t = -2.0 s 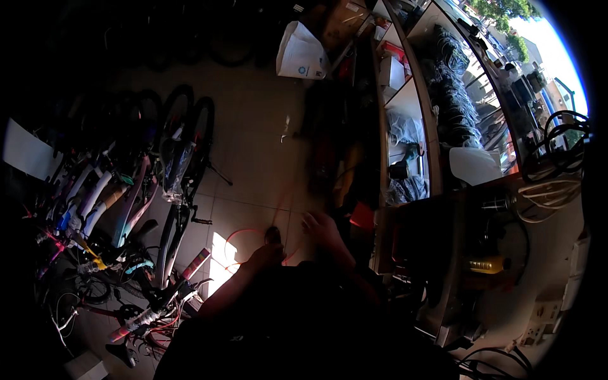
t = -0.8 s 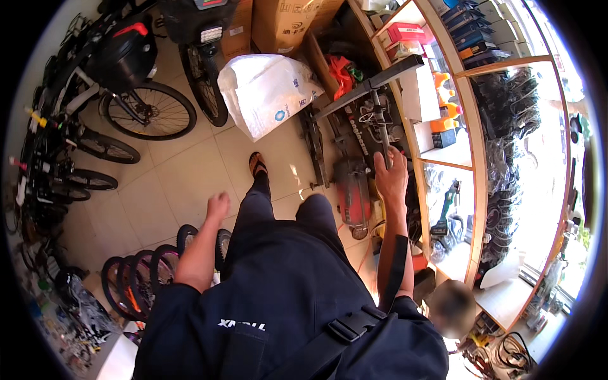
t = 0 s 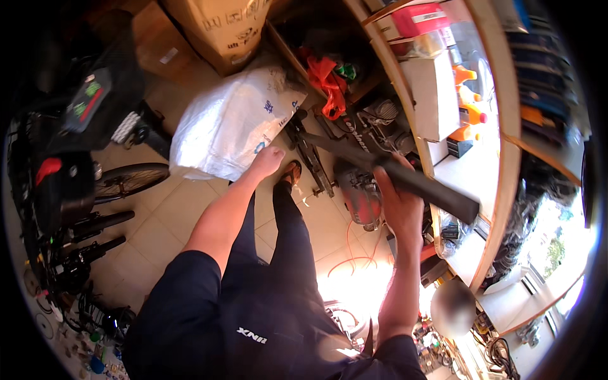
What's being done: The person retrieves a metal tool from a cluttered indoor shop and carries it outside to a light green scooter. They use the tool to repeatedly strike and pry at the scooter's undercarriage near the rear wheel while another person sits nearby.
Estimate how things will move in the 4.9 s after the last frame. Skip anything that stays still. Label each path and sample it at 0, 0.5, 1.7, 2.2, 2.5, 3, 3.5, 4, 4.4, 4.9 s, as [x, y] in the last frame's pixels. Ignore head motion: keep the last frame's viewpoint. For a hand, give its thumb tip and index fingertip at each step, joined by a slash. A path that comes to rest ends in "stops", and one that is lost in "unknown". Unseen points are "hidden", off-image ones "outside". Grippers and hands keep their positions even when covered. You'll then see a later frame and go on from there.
long square-tube metal repair stand: [380, 168] [351, 177] [358, 193] [392, 199] [448, 103] [379, 24] [400, 41] [404, 104] stops
left hand: [282, 153]/[281, 156] [299, 132]/[294, 134] [271, 130]/[267, 130] [252, 171]/[249, 167] [237, 186]/[234, 182] [242, 203]/[241, 198] [238, 202]/[237, 197] [241, 201]/[241, 195] [255, 192]/[255, 185] [289, 169]/[301, 158]
right hand: [381, 173]/[394, 156] [383, 230]/[418, 205] [412, 288]/[446, 253] [488, 328]/[502, 311] [491, 175]/[502, 118] [361, 28]/[366, 12] [391, 59]/[410, 55] [390, 84]/[402, 85] [301, 190]/[308, 190] [265, 248]/[271, 246]

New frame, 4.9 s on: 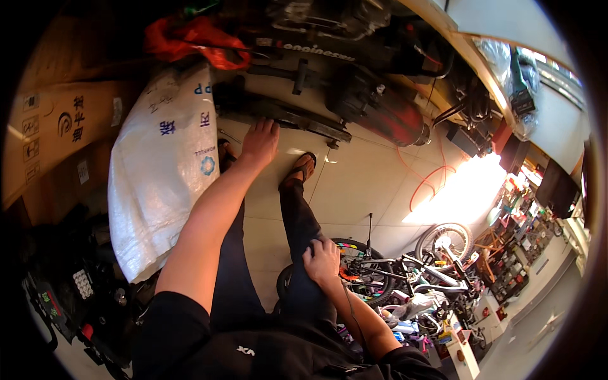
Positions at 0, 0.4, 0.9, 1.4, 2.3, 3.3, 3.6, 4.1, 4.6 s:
dark metal floor jack: [280, 113] [292, 116] [295, 117] [322, 181] [464, 197] [522, 187] [519, 188] [520, 182] [516, 176]
left hand: [273, 144]/[274, 122] [278, 117]/[286, 100] [268, 115]/[287, 103] [280, 179]/[312, 158] [429, 230]/[456, 191] [514, 200]/[527, 185] [514, 197]/[525, 183] [518, 194]/[527, 177] [510, 195]/[518, 174]
right hand: [308, 250]/[314, 241] [316, 247]/[319, 242] [314, 250]/[320, 246] [294, 258]/[298, 256] [418, 277]/[412, 270] [490, 266]/[489, 261] [466, 258]/[462, 255] [460, 241]/[457, 239] [485, 244]/[484, 242]

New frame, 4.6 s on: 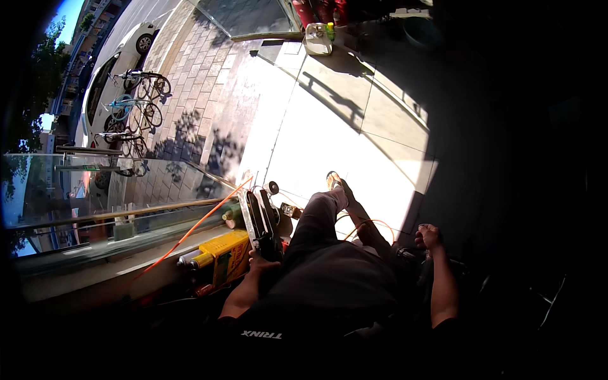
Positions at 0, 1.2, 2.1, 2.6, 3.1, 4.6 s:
dark metal floor jack: [262, 226] [209, 126] [171, 127] [179, 141] [169, 140] [139, 180]
left hand: [279, 265]/[251, 248] [237, 125]/[220, 150] [191, 112]/[187, 131] [195, 125]/[194, 140] [179, 127]/[180, 139] [140, 167]/[145, 176]
right hand: [420, 227]/[418, 228] [294, 23]/[295, 26] [196, 45]/[198, 46] [202, 59]/[203, 57] [172, 81]/[174, 80] [126, 152]/[128, 151]

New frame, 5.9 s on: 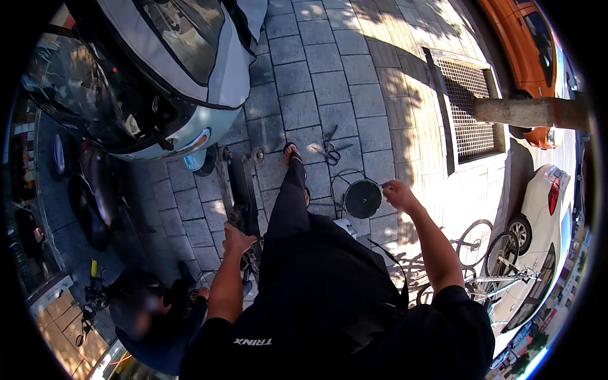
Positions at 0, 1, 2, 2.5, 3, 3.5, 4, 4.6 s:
dark metal floor jack: [242, 207] [314, 68] [310, 87] stops
left hand: [255, 239]/[229, 226] [320, 97]/[298, 84] [300, 82]/[292, 93] [254, 83]/[243, 87] [314, 125]/[308, 117] [332, 117]/[328, 111] [327, 93]/[326, 90] [335, 87]/[333, 85]
right hand: [386, 190]/[383, 188] [406, 131]/[404, 130] [401, 119]/[399, 114] [394, 120]/[393, 113] [399, 120]/[400, 115] [377, 103]/[377, 102] [352, 105]/[351, 103] [352, 102]/[352, 106]

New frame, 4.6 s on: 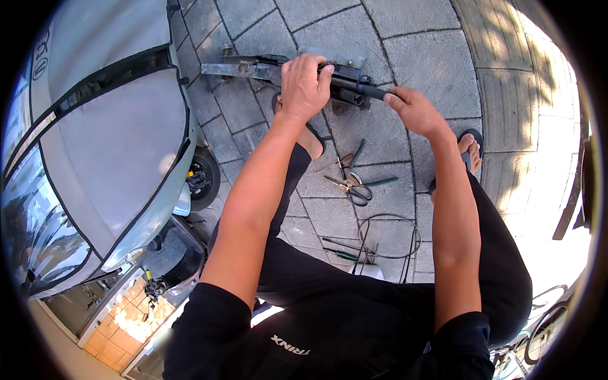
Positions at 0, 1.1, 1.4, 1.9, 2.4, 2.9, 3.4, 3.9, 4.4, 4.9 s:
black jack handle rod: [372, 92] [379, 95] [405, 105] [376, 108] [428, 193] [419, 142] [424, 135] [419, 130] [443, 97] [414, 118]
left hand: [331, 67]/[324, 62] [301, 65]/[272, 49] [299, 187]/[299, 147] [354, 220]/[362, 192] [338, 229]/[348, 199] [333, 214]/[338, 182] [338, 218]/[344, 186] [336, 223]/[346, 192] [334, 223]/[343, 192] [336, 225]/[342, 195]
right hand: [388, 97]/[393, 102] [408, 110]/[415, 114] [419, 116]/[426, 130] [399, 113]/[406, 119] [441, 209]/[443, 205] [424, 156]/[438, 152] [432, 151]/[445, 146] [421, 144]/[436, 140] [440, 117]/[457, 119] [423, 136]/[440, 130]

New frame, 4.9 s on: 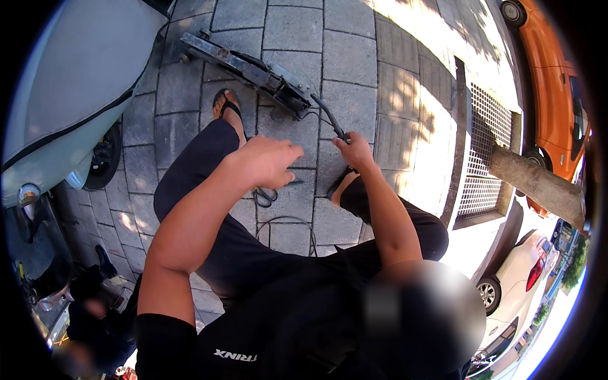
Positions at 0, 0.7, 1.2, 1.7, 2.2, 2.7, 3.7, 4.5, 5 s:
dark metal floor jack: [251, 72] [251, 72] [247, 69] [225, 56] [207, 57] [183, 58] [172, 62] stops
black jack handle rod: [336, 127] [347, 137] [339, 124] [324, 91] [295, 64] [222, 60] [204, 71] [214, 71] [207, 72]
left hand: [289, 177]/[295, 156] [293, 175]/[300, 154] [284, 178]/[287, 158] [233, 121]/[227, 100] [219, 85]/[213, 73] [219, 85]/[214, 70] [208, 90]/[199, 74] [235, 85]/[228, 69] [246, 88]/[239, 73]
right hand: [338, 142]/[349, 142] [359, 150]/[363, 153] [348, 133]/[360, 133] [336, 100]/[347, 99] [310, 70]/[319, 69] [233, 63]/[240, 59] [213, 74]/[222, 72] [219, 78]/[231, 76] [221, 85]/[222, 71]

